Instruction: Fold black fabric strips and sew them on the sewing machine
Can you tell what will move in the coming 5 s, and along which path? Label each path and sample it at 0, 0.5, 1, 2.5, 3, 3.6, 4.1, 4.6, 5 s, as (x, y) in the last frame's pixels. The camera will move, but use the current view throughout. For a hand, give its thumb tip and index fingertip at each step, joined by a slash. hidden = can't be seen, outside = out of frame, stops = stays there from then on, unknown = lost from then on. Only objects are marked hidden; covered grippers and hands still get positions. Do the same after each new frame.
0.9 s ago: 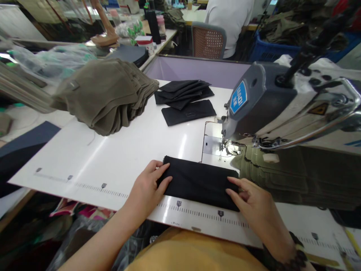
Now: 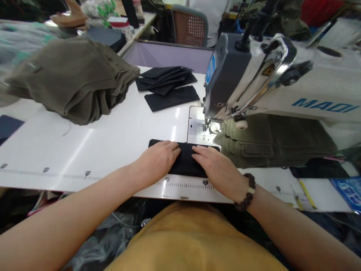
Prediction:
folded black fabric strip: (185, 158) (182, 157) (185, 157) (196, 115) (195, 116) (194, 116) (191, 110) (189, 104) (189, 106)
left hand: (178, 156)/(180, 154) (185, 162)/(182, 146) (180, 167)/(183, 150) (202, 134)/(203, 125) (202, 133)/(203, 125) (202, 139)/(203, 140) (203, 134)/(204, 136) (202, 127)/(203, 130) (203, 128)/(203, 130)
right hand: (201, 158)/(194, 156) (188, 169)/(189, 149) (190, 167)/(191, 149) (209, 146)/(207, 140) (209, 146)/(207, 140) (209, 148)/(207, 146) (208, 144)/(207, 138) (207, 143)/(207, 134) (208, 143)/(207, 134)

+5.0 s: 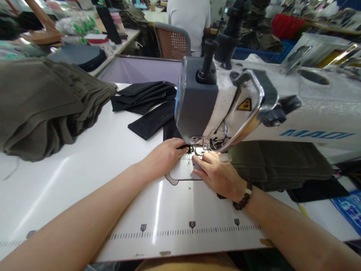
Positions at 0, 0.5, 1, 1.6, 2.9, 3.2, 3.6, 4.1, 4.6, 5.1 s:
folded black fabric strip: (170, 128) (166, 129) (155, 167) (160, 155) (152, 131) (153, 85) (179, 194) (177, 148) (176, 140) (174, 136)
left hand: (187, 153)/(189, 154) (185, 156)/(187, 155) (184, 185)/(193, 180) (182, 174)/(192, 168) (167, 143)/(173, 138) (150, 95)/(157, 82) (169, 193)/(179, 180) (190, 167)/(189, 154) (189, 158)/(190, 148) (187, 156)/(189, 147)
right hand: (194, 170)/(193, 159) (195, 170)/(194, 159) (196, 184)/(198, 180) (194, 177)/(195, 168) (196, 172)/(194, 163) (196, 172)/(194, 163) (196, 172)/(196, 164) (196, 180)/(195, 174) (196, 173)/(194, 165) (195, 173)/(192, 162)

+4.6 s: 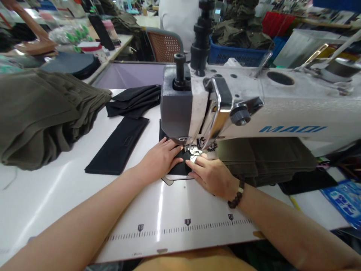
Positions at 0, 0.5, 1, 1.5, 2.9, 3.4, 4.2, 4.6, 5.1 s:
folded black fabric strip: (169, 142) (167, 138) (169, 142) (164, 135) (151, 166) (152, 163) (152, 148) (149, 140) (155, 143)
folded black fabric strip: (118, 145) (118, 145) (118, 145) (118, 145) (118, 145) (118, 145) (118, 145) (118, 145) (90, 165)
left hand: (183, 158)/(184, 149) (181, 157)/(183, 148) (183, 166)/(183, 166) (182, 156)/(184, 155) (179, 184)/(183, 180) (179, 181)/(187, 174) (176, 162)/(183, 159) (177, 154)/(183, 153) (140, 171)/(151, 158)
right hand: (190, 173)/(188, 165) (189, 173)/(186, 162) (189, 175)/(187, 169) (189, 170)/(188, 159) (189, 185)/(190, 181) (189, 180)/(190, 175) (190, 172)/(188, 161) (190, 172)/(188, 161) (192, 172)/(185, 163)

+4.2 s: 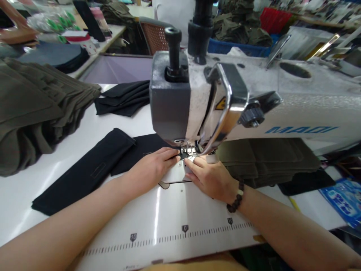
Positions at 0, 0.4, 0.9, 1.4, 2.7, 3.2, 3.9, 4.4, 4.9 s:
folded black fabric strip: (146, 149) (142, 140) (150, 143) hidden hidden hidden hidden hidden hidden
folded black fabric strip: (86, 171) (86, 171) (67, 170) (119, 86) (140, 90) stops
pile of black fabric strips: (124, 99) (124, 99) (124, 99) (135, 62) hidden hidden hidden hidden hidden
olive fabric piece with black backing: hidden hidden hidden hidden (256, 156) (254, 160) (189, 233) (150, 226) (150, 202)
left hand: (173, 164)/(180, 160) (173, 155)/(180, 153) (133, 174)/(145, 159) (153, 102)/(157, 92) (165, 231)/(158, 239) (166, 237)/(165, 240) (151, 232)/(172, 226) (113, 257)/(131, 231) (111, 227)/(110, 195)
right hand: (187, 175)/(185, 162) (187, 175)/(185, 163) (189, 174)/(182, 165) (188, 172)/(182, 163) (243, 151)/(238, 155) (253, 151)/(249, 151) outside/(228, 268) (198, 217)/(188, 219) (195, 202)/(197, 175)

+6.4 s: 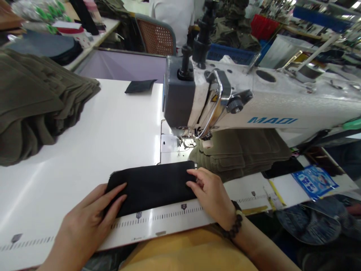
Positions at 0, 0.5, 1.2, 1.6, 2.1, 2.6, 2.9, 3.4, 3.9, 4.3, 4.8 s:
olive fabric piece with black backing: (152, 187) (154, 186) (156, 187) (157, 189) (158, 188) (157, 187) (156, 187) (154, 186) (154, 177) (169, 143) (167, 135)
left hand: (121, 202)/(122, 186) (122, 199)/(126, 186) (117, 198)/(122, 186) (116, 200)/(123, 187) (115, 198)/(124, 186) (120, 195)/(135, 183) (154, 188)/(152, 175) (152, 194)/(150, 169) (154, 191)/(155, 170) (175, 155)/(176, 149) (177, 150)/(176, 143)
right hand: (190, 182)/(186, 173) (190, 182)/(185, 172) (189, 182)/(185, 172) (188, 181)/(186, 172) (187, 182)/(186, 173) (184, 176)/(188, 178) (171, 181)/(163, 177) (160, 197)/(158, 175) (165, 194)/(168, 169) (183, 180)/(181, 170) (182, 169)/(181, 156)

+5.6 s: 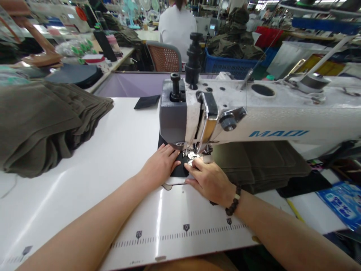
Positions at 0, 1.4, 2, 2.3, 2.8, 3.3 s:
olive fabric piece with black backing: (170, 146) (163, 139) (160, 136) (159, 134) (149, 177) (149, 165)
left hand: (180, 161)/(182, 153) (180, 160)/(181, 158) (179, 162)/(181, 158) (180, 162)/(181, 156) (177, 189)/(183, 183) (176, 180)/(182, 172)
right hand: (186, 181)/(185, 166) (186, 177)/(186, 164) (186, 177)/(186, 164) (186, 178)/(186, 165) (187, 192)/(188, 185) (186, 184)/(186, 177)

